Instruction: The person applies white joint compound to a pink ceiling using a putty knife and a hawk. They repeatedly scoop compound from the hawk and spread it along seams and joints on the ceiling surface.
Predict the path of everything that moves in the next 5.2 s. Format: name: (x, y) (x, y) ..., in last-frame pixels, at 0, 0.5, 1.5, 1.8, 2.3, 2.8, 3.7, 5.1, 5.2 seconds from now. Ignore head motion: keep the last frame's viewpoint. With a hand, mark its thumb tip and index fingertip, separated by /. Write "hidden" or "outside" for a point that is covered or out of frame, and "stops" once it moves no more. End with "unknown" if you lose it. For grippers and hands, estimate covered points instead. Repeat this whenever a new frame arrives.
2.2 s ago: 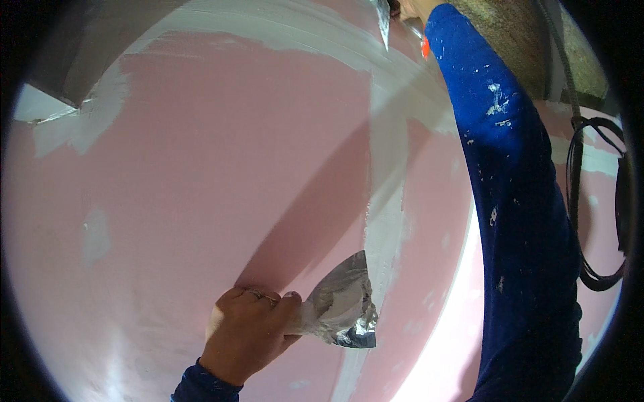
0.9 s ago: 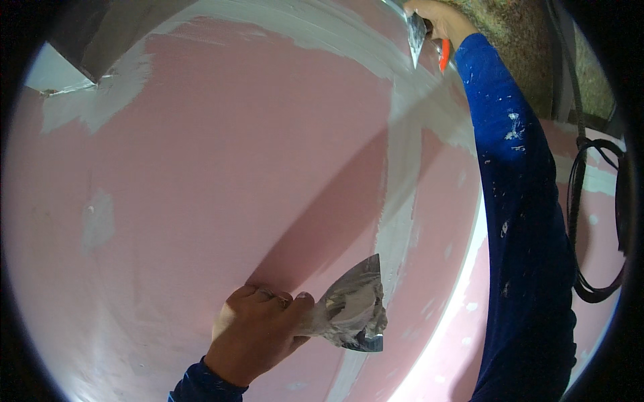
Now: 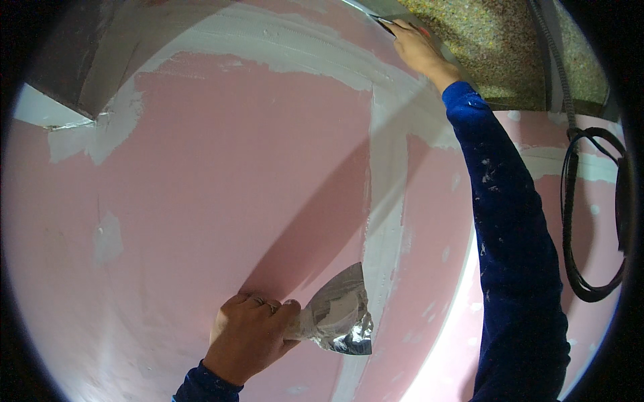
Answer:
rectangular metal scraper: (386, 24) (386, 27) (381, 23) (382, 26) outside outside outside (425, 67) (446, 77)
left hand: (302, 338)/(291, 311) (298, 342)/(287, 316) (303, 337)/(292, 312) (301, 344)/(291, 314) (302, 334)/(294, 313) (309, 326)/(299, 306) (313, 327)/(299, 313) (293, 335)/(287, 309) (292, 334)/(285, 308)
right hand: (397, 39)/(383, 21) (406, 45)/(394, 36) (398, 37)/(382, 19) (388, 32)/(379, 22) outside outside outside (442, 70)/(426, 52) (449, 84)/(448, 69)

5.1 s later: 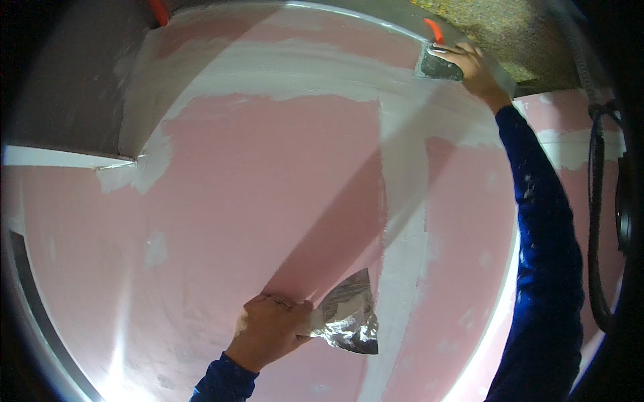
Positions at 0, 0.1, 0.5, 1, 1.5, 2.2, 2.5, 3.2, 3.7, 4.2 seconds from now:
triangular putty knife: (344, 316) (344, 315) (327, 356) outside outside outside outside outside outside outside
rectangular metal scraper: (438, 63) (459, 71) (465, 311) (404, 397) (396, 401) outside hidden hidden hidden hidden
left hand: (313, 331)/(307, 308) (312, 331)/(306, 307) (304, 375)/(298, 352) outside outside outside outside outside outside outside
right hand: (455, 64)/(435, 47) (463, 78)/(460, 62) (455, 331)/(453, 307) (406, 400)/(406, 389) (404, 401)/(400, 391) outside/(393, 394) unknown

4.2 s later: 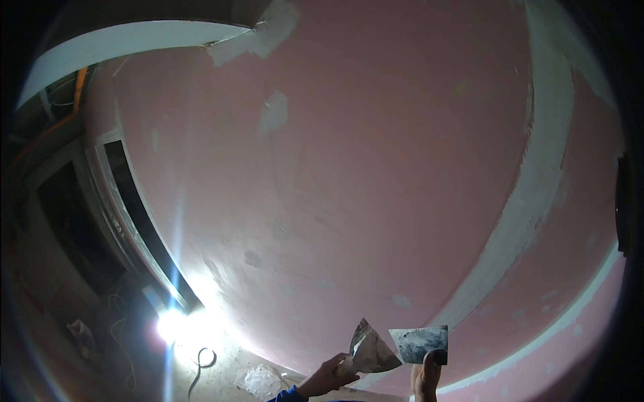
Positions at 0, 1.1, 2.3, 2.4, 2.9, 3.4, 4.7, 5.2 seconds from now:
triangular putty knife: (368, 353) (365, 357) (398, 335) (397, 314) (404, 282) (379, 284) (427, 354) (430, 378)
rectangular metal scraper: hidden (413, 355) (433, 376) (465, 366) (432, 383) (432, 384) outside outside
left hand: (359, 376)/(354, 358) (353, 382)/(345, 359) (390, 363)/(384, 336) (387, 344)/(381, 315) (385, 293)/(389, 263) (363, 291)/(354, 265) (402, 371)/(415, 346) (399, 393)/(412, 371)

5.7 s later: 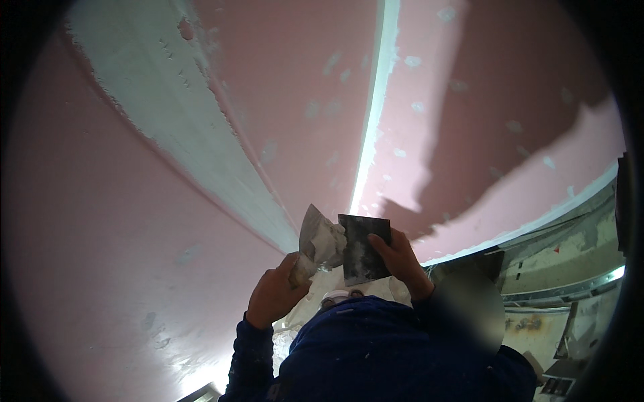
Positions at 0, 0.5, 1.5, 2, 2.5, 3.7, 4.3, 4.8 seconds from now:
triangular putty knife: (318, 243) (318, 246) (327, 246) (331, 251) (324, 249) (338, 242) (339, 242) (313, 233)
rectangular metal scraper: (364, 248) (350, 248) (367, 237) (361, 243) (372, 234) (382, 222) (386, 218) (376, 242)
left hand: (311, 285)/(299, 255) (311, 279)/(303, 253) (318, 276)/(309, 259) (322, 285)/(317, 269) (315, 285)/(312, 269) (337, 275)/(330, 261) (340, 275)/(333, 262) (320, 271)/(313, 259)
right hand: (370, 237)/(365, 234) (352, 238)/(349, 235) (371, 235)/(363, 231) (367, 276)/(361, 255) (375, 242)/(373, 226) (383, 242)/(377, 234) (381, 239)/(383, 223) (385, 247)/(379, 242)

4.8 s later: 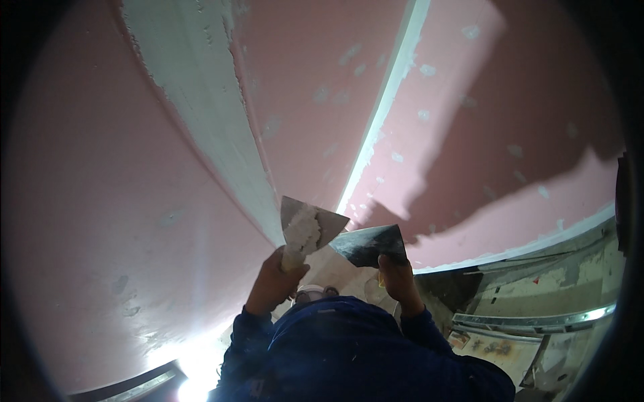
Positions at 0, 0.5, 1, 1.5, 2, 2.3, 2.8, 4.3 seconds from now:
triangular putty knife: (307, 227) (332, 241) (315, 236) (301, 230) (285, 218) (327, 242) (306, 231) (346, 253)
rectangular metal scraper: (371, 246) (387, 229) (390, 225) (391, 226) (363, 255) (388, 221) (377, 231) (363, 216)
left hand: (309, 269)/(302, 255) (326, 279)/(319, 262) (313, 273)/(306, 259) (303, 271)/(295, 260) (296, 254)/(287, 245) (320, 282)/(312, 264) (303, 269)/(291, 251) (330, 285)/(325, 262)
right hand: (380, 253)/(374, 246) (377, 246)/(379, 225) (380, 241)/(381, 227) (375, 247)/(379, 230) (369, 258)/(372, 242) (382, 238)/(380, 223) (379, 242)/(370, 233) (359, 238)/(340, 231)

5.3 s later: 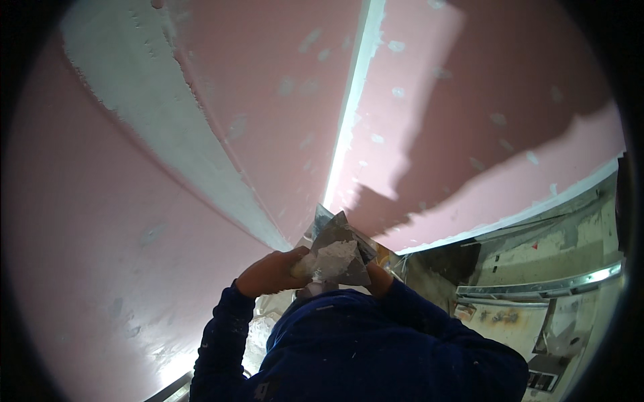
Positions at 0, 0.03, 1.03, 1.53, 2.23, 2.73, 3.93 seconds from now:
triangular putty knife: (334, 256) (335, 257) (332, 247) (253, 242) (243, 243) (265, 240) hidden
rectangular metal scraper: (324, 218) (324, 219) (378, 267) (391, 279) (395, 259) (443, 204) (382, 279)
left hand: (309, 284)/(308, 255) (309, 282)/(307, 253) (316, 273)/(313, 248) (241, 263)/(241, 248) (228, 267)/(227, 246) (255, 266)/(246, 243) (321, 220)/(316, 218)
right hand: (332, 253)/(314, 245) (331, 258)/(314, 245) (353, 229)/(347, 231) (397, 274)/(393, 274) (394, 259)/(397, 264) (438, 214)/(446, 211) (385, 277)/(383, 280)

